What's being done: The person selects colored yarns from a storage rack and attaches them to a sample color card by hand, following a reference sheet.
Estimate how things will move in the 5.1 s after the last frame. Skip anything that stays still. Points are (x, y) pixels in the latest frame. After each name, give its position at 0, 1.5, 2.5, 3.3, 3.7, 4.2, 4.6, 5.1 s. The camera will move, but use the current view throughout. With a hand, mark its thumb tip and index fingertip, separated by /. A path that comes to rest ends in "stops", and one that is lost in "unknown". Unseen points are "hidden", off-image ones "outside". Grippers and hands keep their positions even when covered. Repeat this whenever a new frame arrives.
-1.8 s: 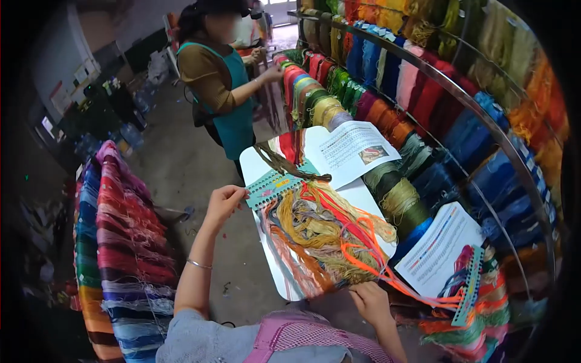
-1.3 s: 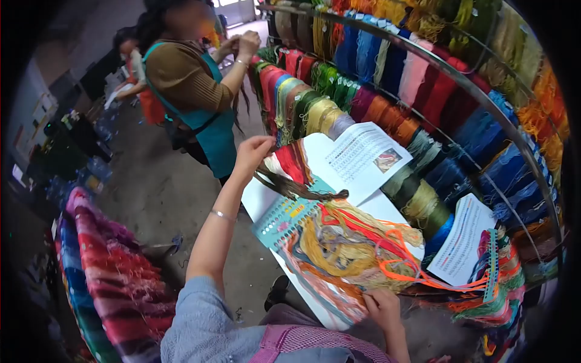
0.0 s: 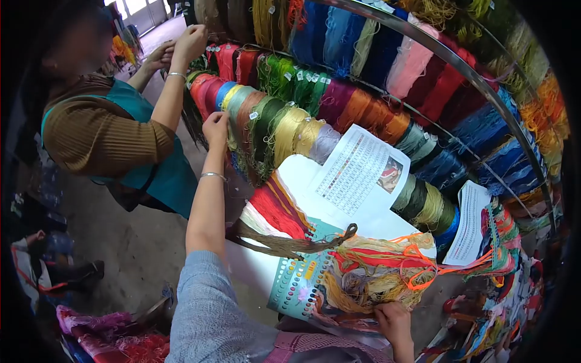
teal sample card with orange, blue and magenta yarns: (494, 233) (494, 233) (495, 240) (498, 242) (496, 240) (502, 239) (505, 247) (507, 251)
stapled color code reference sheets: (468, 224) (468, 224) (468, 224) (468, 224) (468, 224) (469, 226) (491, 224) (462, 240)
thin pale green yarn strand: (228, 123) (483, 330) (490, 268) hidden hidden hidden hidden hidden
left hand: (227, 114)/(228, 117) (481, 322)/(485, 315) (489, 264)/(490, 261) (487, 266)/(481, 268) (442, 229)/(436, 221) (466, 212)/(460, 204) (483, 218)/(478, 224) (453, 227)/(447, 227)
right hand: (378, 312)/(380, 310) (508, 329)/(506, 331) (494, 271)/(497, 268) (491, 270)/(498, 255) (495, 257)/(505, 244) (503, 248)/(509, 237) (505, 251)/(514, 241) (479, 269)/(484, 258)

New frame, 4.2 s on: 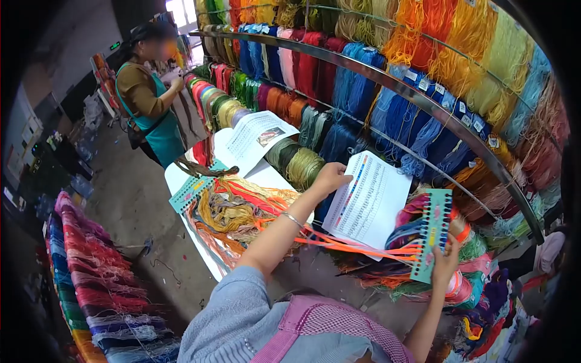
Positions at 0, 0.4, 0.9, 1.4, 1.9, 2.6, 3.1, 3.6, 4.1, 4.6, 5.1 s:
teal sample card with orange, blue and magenta yarns: (432, 235) (432, 243) stops
stapled color code reference sheets: (368, 203) (354, 175) (346, 210) (348, 218) (350, 217) (351, 218) (352, 225) (390, 191) (384, 217) (370, 200) (292, 251)
left hand: (350, 178)/(346, 171) (318, 154)/(316, 163) (324, 187)/(322, 189) (327, 223)/(328, 211) (322, 220)/(326, 202) (320, 207)/(326, 209) (317, 199)/(328, 198) (344, 187)/(349, 184) (352, 159)/(350, 159) (344, 157)/(339, 158) (269, 228)/(271, 221)
right hand: (434, 249)/(446, 236) (434, 252)/(449, 238) (373, 257)/(371, 236) (369, 259)/(368, 240) (374, 340)/(356, 329) (366, 267)/(368, 263) (395, 237)/(400, 236) (489, 126)/(490, 127) (386, 205)/(388, 199) (402, 244)/(399, 234) (430, 245)/(447, 234)

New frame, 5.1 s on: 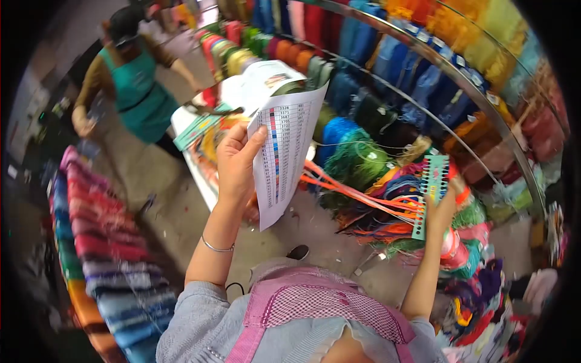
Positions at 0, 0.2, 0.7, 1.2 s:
teal sample card with orange, blue and magenta yarns: (432, 195) (417, 207) (126, 261) (79, 187)
stapled color code reference sheets: (283, 152) (230, 202) (106, 246) (81, 248)
left hand: (263, 129)/(266, 125) (188, 173)/(196, 169) (81, 242)/(78, 235) (58, 260)/(56, 257)
right hand: (428, 196)/(446, 187) (430, 212)/(435, 200) (147, 253)/(141, 237) (80, 177)/(78, 171)

